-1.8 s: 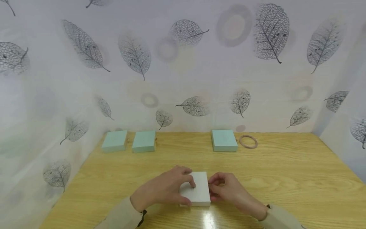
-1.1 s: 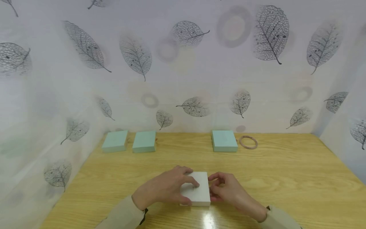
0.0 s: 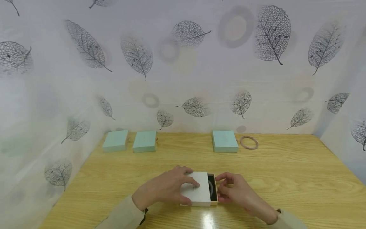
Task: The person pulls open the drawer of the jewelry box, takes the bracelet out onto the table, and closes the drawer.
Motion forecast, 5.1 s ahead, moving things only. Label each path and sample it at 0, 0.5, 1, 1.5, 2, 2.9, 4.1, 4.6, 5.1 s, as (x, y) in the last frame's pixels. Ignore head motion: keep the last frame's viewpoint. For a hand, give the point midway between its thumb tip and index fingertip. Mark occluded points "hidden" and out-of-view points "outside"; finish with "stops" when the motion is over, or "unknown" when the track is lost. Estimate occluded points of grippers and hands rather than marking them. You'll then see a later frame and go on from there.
black-lined drawer of the white box: (213, 189) (213, 189) (215, 189) (215, 189) (215, 189) (216, 189) (219, 189) (221, 189) (227, 189)
right hand: (217, 185) (218, 185) (220, 186) (221, 186) (222, 186) (223, 186) (229, 186) (233, 186) (242, 185)

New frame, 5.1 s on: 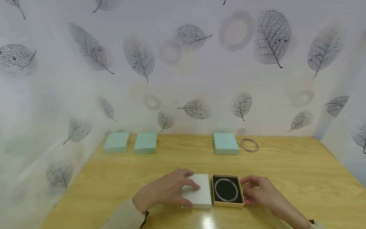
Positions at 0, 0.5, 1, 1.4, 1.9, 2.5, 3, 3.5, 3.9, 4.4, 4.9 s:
pinkish bangle bracelet: (226, 190) (226, 190) (229, 191) (230, 187) (233, 185) (229, 178) (224, 165) (219, 162) (217, 161) (208, 161) (205, 158)
right hand: (242, 188) (235, 184) (232, 187) (232, 181) (235, 177) (233, 171) (227, 161) (222, 158) (217, 158) (212, 160) (210, 160)

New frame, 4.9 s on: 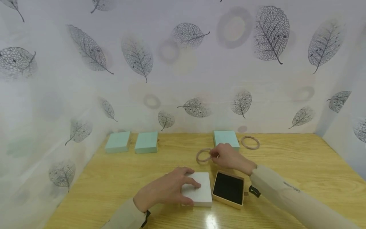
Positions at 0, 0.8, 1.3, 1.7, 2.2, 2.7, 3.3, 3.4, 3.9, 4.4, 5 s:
pinkish bangle bracelet: (205, 156) (203, 147) stops
right hand: (210, 158) (207, 157) (207, 157) (206, 154) (236, 173) (248, 189) (243, 184) (243, 182) (242, 184) (237, 182) (235, 180)

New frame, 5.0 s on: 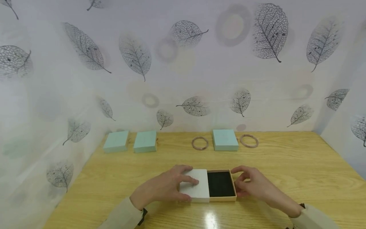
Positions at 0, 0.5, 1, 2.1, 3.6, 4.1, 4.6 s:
black-lined drawer of the white box: (221, 185) (221, 185) (220, 185) (216, 185) (213, 185) stops
right hand: (233, 178) (233, 179) (232, 179) (223, 179) (217, 180) stops

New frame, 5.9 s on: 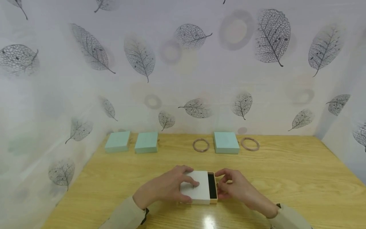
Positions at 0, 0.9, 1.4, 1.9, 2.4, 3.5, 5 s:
white jewelry box: (195, 187) (195, 187) (195, 186) (185, 172) (182, 157) (182, 141) (182, 141)
mint green jewelry box: (146, 142) (146, 142) (146, 142) (146, 142) (146, 142) (146, 142) (168, 171)
left hand: (195, 195) (195, 194) (195, 195) (184, 180) (180, 163) (179, 143) (172, 184)
right hand: (216, 182) (210, 182) (210, 182) (222, 181) (229, 179) (236, 180) (233, 180)

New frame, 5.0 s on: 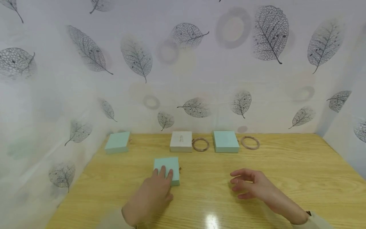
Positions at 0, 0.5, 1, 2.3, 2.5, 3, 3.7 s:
mint green jewelry box: (166, 171) (187, 184) (197, 192) stops
left hand: (172, 184) (192, 196) (199, 197) (204, 199) stops
right hand: (232, 180) (229, 182) (216, 187) (218, 189) (220, 189) (223, 189) (231, 189)

